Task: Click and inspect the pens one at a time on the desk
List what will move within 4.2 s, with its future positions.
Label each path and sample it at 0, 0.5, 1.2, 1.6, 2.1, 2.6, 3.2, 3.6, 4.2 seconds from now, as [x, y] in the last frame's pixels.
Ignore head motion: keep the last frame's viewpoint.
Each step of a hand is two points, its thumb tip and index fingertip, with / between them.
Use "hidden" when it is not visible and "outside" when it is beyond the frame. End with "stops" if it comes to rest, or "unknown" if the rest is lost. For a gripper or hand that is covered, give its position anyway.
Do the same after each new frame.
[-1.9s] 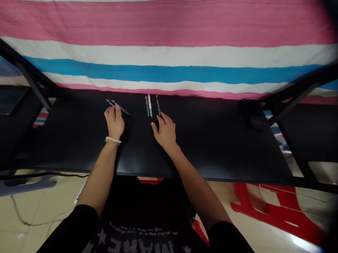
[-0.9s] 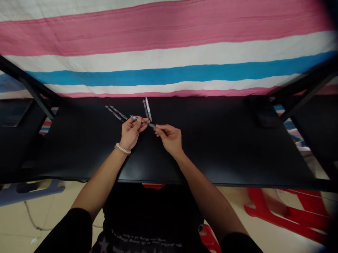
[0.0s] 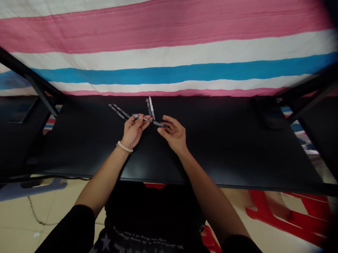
gray click pen: [149, 120] [148, 121] [149, 121] [148, 120] [120, 125] [117, 115] stops
white click pen: [152, 108] [152, 108] [152, 108] [152, 108] [152, 108] [152, 108] [160, 116] [147, 120] [148, 121]
left hand: [144, 115]/[144, 116] [143, 115]/[142, 115] [145, 115]/[144, 116] [145, 116]/[144, 116] [99, 112]/[111, 113] [102, 109]/[99, 106] [115, 111]/[112, 111] [146, 117]/[146, 115] [146, 116]/[145, 118]
right hand: [158, 127]/[160, 121] [159, 125]/[160, 124] [160, 124]/[158, 128] [158, 125]/[157, 129] [159, 127]/[157, 131] [152, 129]/[154, 119] [165, 124]/[164, 126] [160, 126]/[159, 124] [160, 128]/[155, 124]

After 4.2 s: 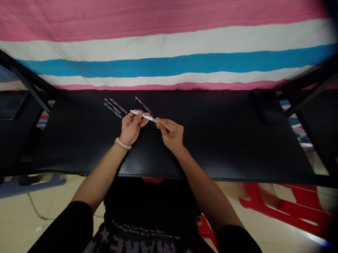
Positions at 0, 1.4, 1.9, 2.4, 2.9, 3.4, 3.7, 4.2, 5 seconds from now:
left hand: [143, 111]/[142, 114] [137, 108]/[138, 111] [143, 110]/[142, 113] [142, 110]/[142, 112] [143, 111]/[138, 105] [143, 111]/[139, 108] [143, 111]/[135, 104] [143, 110]/[136, 104] [140, 109]/[132, 103]
right hand: [158, 123]/[153, 119] [158, 119]/[157, 119] [156, 121]/[157, 121] [157, 121]/[157, 121] [156, 122]/[155, 122] [158, 124]/[153, 124] [155, 126]/[151, 129] [156, 123]/[153, 123] [153, 124]/[154, 121]

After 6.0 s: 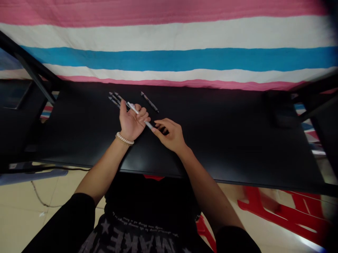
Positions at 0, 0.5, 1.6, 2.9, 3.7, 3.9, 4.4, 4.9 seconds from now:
white click pen: [141, 117] [108, 113] [115, 106] stops
gray click pen: [150, 102] [150, 102] [152, 115] [151, 112] [152, 113] [151, 113] [148, 113] [121, 116]
left hand: [125, 97]/[136, 111] [84, 98]/[103, 107] [146, 107]/[148, 108] [142, 103]/[143, 105] [142, 103]/[143, 103] [141, 103]/[143, 103] [141, 102]/[144, 104] [105, 99]/[107, 105]
right hand: [153, 128]/[154, 124] [155, 123]/[157, 112] [164, 123]/[163, 120] [165, 118]/[164, 114] [164, 118]/[161, 120] [164, 119]/[161, 122] [159, 123]/[157, 124] [161, 122]/[160, 123]

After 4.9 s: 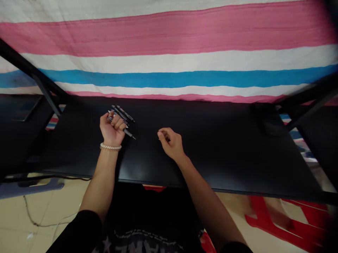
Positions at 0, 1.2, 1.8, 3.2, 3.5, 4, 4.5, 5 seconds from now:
gray click pen: [126, 114] hidden hidden [161, 126] [151, 118] stops
gray click pen: [122, 127] hidden hidden hidden [147, 135] stops
left hand: [108, 112]/[110, 117] [140, 115]/[135, 106] [162, 122]/[160, 123] [153, 114]/[151, 111] [147, 112]/[147, 114] [145, 111]/[144, 113] stops
right hand: [159, 132]/[158, 133] [158, 133]/[156, 136] [160, 139]/[161, 128] [167, 136]/[167, 132] [161, 123]/[157, 122] [162, 121]/[160, 121] [161, 121]/[159, 119] [161, 123]/[161, 121]

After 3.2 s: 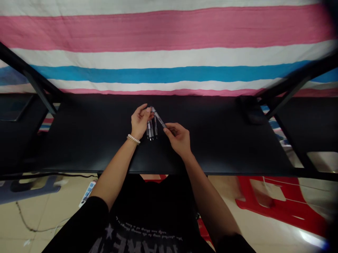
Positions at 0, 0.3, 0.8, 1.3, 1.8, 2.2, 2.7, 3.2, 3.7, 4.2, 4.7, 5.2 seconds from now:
gray click pen: [159, 118] [149, 111] [149, 111] [149, 110] [150, 111] [150, 112] [148, 111] [142, 117] [115, 117] [122, 111] [124, 108] [124, 108]
gray click pen: [156, 126] [156, 126] [156, 126] [156, 126] [156, 126] [156, 126] [156, 126] [156, 126] [156, 125] [161, 115] [148, 113] [149, 114]
left hand: [150, 108]/[148, 106] [145, 106]/[145, 108] [143, 105]/[142, 108] [142, 105]/[142, 107] [142, 105]/[142, 107] [142, 105]/[142, 107] [141, 104]/[141, 106] [127, 100]/[134, 106] [98, 101]/[106, 105] [122, 112]/[118, 106] [143, 106]/[143, 105] [144, 106]/[143, 107]
right hand: [164, 128]/[164, 125] [158, 116]/[154, 116] [159, 114]/[157, 115] [159, 114]/[156, 113] [158, 116]/[158, 115] [156, 118]/[157, 113] [158, 116]/[155, 118] [162, 115]/[158, 120] [155, 123]/[155, 120] [161, 122]/[158, 121] [158, 118]/[154, 118] [159, 118]/[157, 116]

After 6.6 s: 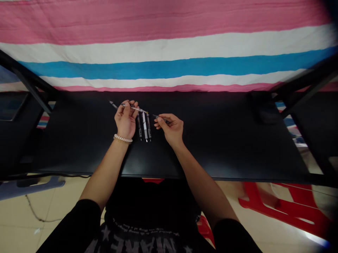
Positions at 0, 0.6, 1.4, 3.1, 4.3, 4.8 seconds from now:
gray click pen: [142, 111] [147, 113] [145, 113] [114, 109] stops
gray click pen: [149, 127] [149, 127] [149, 127] [157, 114] [146, 112] [144, 111]
left hand: [128, 102]/[129, 102] [139, 104]/[139, 104] [137, 103]/[136, 104] [107, 99]/[108, 102] [137, 103]/[136, 103] [131, 101]/[131, 101]

